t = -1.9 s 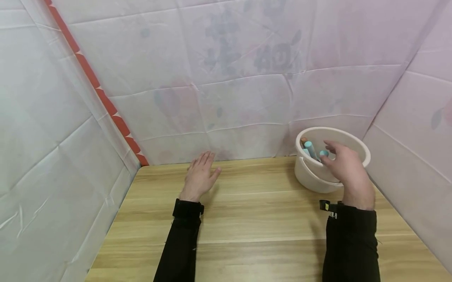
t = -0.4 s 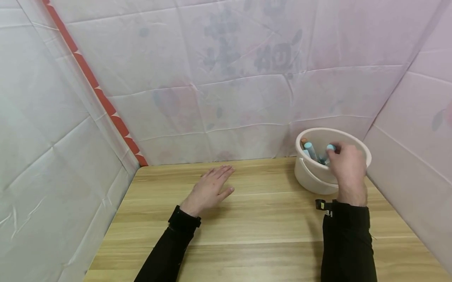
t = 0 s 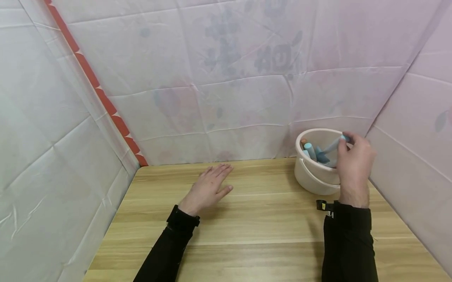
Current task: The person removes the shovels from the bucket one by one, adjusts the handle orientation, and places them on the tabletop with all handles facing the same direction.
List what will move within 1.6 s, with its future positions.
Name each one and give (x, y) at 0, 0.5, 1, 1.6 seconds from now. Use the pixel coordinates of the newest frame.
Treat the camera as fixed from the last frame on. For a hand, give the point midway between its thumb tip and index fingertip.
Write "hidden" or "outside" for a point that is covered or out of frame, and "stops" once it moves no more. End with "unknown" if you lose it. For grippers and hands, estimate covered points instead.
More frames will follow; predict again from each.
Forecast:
light blue square-blade toy shovel: (331, 148) (336, 138) (329, 132) hidden
right hand: (356, 134) (364, 128) (358, 124) unknown

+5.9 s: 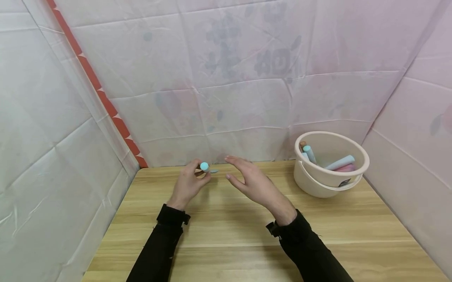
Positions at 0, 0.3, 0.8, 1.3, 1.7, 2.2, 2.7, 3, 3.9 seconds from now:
light blue square-blade toy shovel: (205, 168) (200, 169) (187, 169) (178, 167) (168, 165) (167, 168) (169, 171) (169, 173) (171, 178)
left hand: (215, 174) (208, 175) (195, 174) (185, 170) (175, 166) (172, 168) (172, 173) (174, 178) (174, 191)
right hand: (232, 169) (237, 174) (243, 185) (246, 191) (246, 192) (247, 193) (247, 194) stops

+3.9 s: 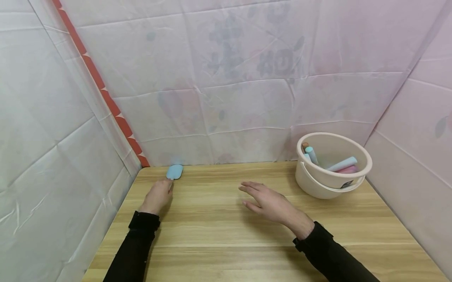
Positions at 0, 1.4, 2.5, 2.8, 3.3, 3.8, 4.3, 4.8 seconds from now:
left hand: (175, 191) (200, 182) (223, 190) (230, 195) (239, 201) stops
right hand: (249, 197) (269, 173) (301, 150) (308, 147) (315, 147) (314, 148) (314, 149) (318, 151)

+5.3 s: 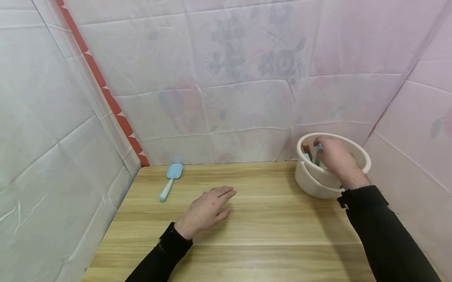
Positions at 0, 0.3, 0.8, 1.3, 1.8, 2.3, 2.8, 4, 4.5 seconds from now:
light blue rounded toy trowel: (319, 152) (321, 150) (322, 147) (324, 140) (320, 131) (315, 126) (301, 131) (274, 154) (262, 162)
right hand: (328, 149) (330, 145) (336, 138) (338, 131) (336, 124) (333, 121) (320, 131) (290, 156) (278, 166)

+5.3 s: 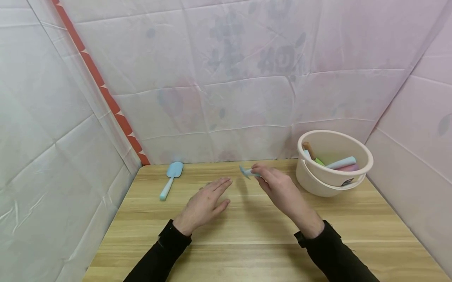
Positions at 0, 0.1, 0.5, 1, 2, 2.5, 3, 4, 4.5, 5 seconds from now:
light blue rounded toy trowel: (249, 172) (246, 173) (243, 176) (234, 186) (224, 193) (214, 183) (200, 177) (191, 173) (190, 170) (189, 168)
left hand: (237, 193) (238, 192) (237, 191) (237, 190) (236, 195) (222, 186) (209, 183) (199, 176) (198, 173) (198, 170)
right hand: (263, 178) (261, 179) (258, 182) (251, 192) (242, 199) (245, 195) (247, 194) unknown

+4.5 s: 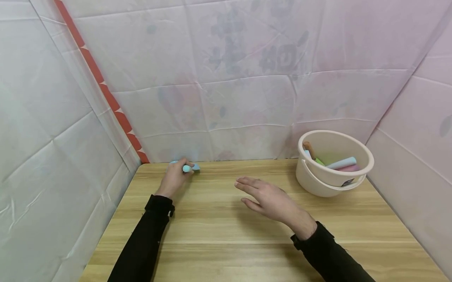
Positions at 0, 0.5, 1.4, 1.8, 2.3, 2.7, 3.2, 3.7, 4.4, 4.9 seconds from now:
left hand: (198, 172) (197, 169) (196, 177) (196, 183) (195, 187) (194, 185) (200, 180) (210, 176) (221, 175) (229, 179)
right hand: (246, 194) (245, 195) (245, 197) (245, 197) (246, 198) (247, 199) (248, 196) (252, 191) (263, 180) (282, 168)

